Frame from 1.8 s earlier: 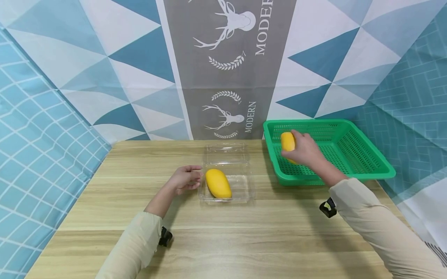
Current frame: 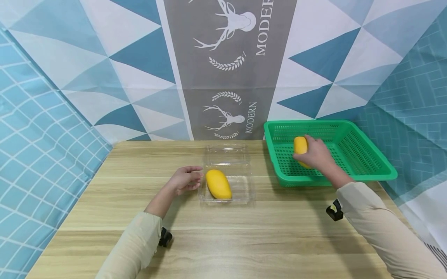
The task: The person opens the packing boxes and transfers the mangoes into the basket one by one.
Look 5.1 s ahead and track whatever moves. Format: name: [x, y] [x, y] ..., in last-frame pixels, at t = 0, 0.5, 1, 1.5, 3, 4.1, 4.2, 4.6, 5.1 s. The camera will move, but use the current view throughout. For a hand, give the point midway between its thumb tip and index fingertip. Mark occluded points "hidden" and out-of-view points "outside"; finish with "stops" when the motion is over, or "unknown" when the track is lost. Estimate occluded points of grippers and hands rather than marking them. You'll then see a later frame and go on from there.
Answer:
yellow mango: [302, 151] [305, 152] [308, 153] [311, 153] [319, 155] [322, 155] stops
right hand: [299, 145] [302, 146] [305, 147] [307, 148] [315, 150] [319, 151] stops

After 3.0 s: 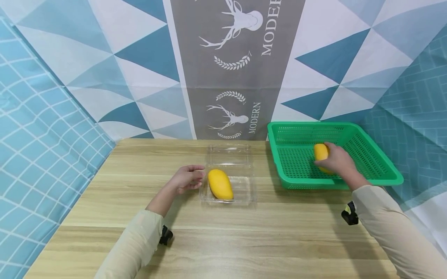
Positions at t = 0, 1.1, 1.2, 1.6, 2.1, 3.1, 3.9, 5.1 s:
right hand: [319, 153] [323, 153] [324, 154] [325, 154] stops

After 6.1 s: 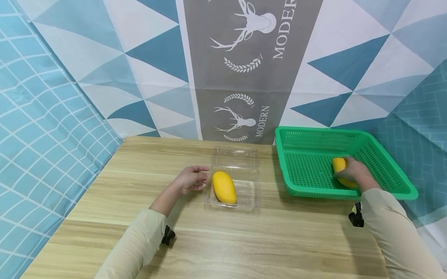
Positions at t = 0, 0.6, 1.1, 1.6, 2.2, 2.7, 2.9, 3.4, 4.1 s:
right hand: [340, 165] [345, 165] [343, 160] [339, 159] [329, 157] [325, 156] [322, 155] [313, 154] [300, 156]

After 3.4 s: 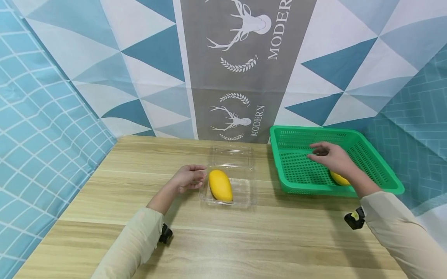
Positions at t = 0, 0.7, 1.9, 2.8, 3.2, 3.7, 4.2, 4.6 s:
right hand: [307, 152] [295, 154] [280, 158] [270, 161] [263, 162] [253, 164] [244, 168] [240, 171]

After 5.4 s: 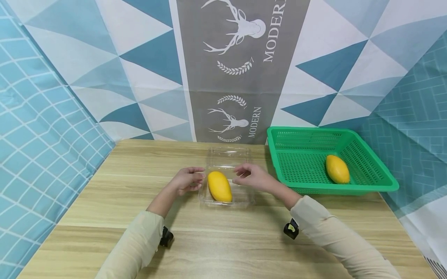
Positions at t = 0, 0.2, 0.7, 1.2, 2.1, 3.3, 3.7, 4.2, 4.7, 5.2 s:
right hand: [229, 178] [227, 179] [222, 180] [218, 180] [214, 180] [210, 181] [209, 182] [210, 182] [211, 181] [215, 177]

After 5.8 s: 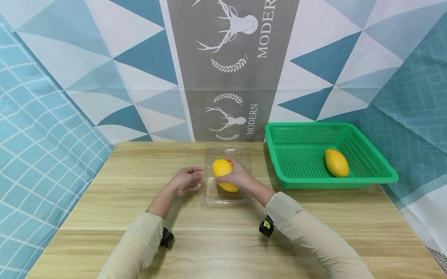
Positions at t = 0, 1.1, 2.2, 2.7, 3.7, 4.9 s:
yellow mango: [226, 175] [236, 167] [245, 163] [251, 161] [259, 155] [270, 151]
right hand: [217, 170] [228, 161] [238, 157] [243, 154] [251, 148] [263, 143]

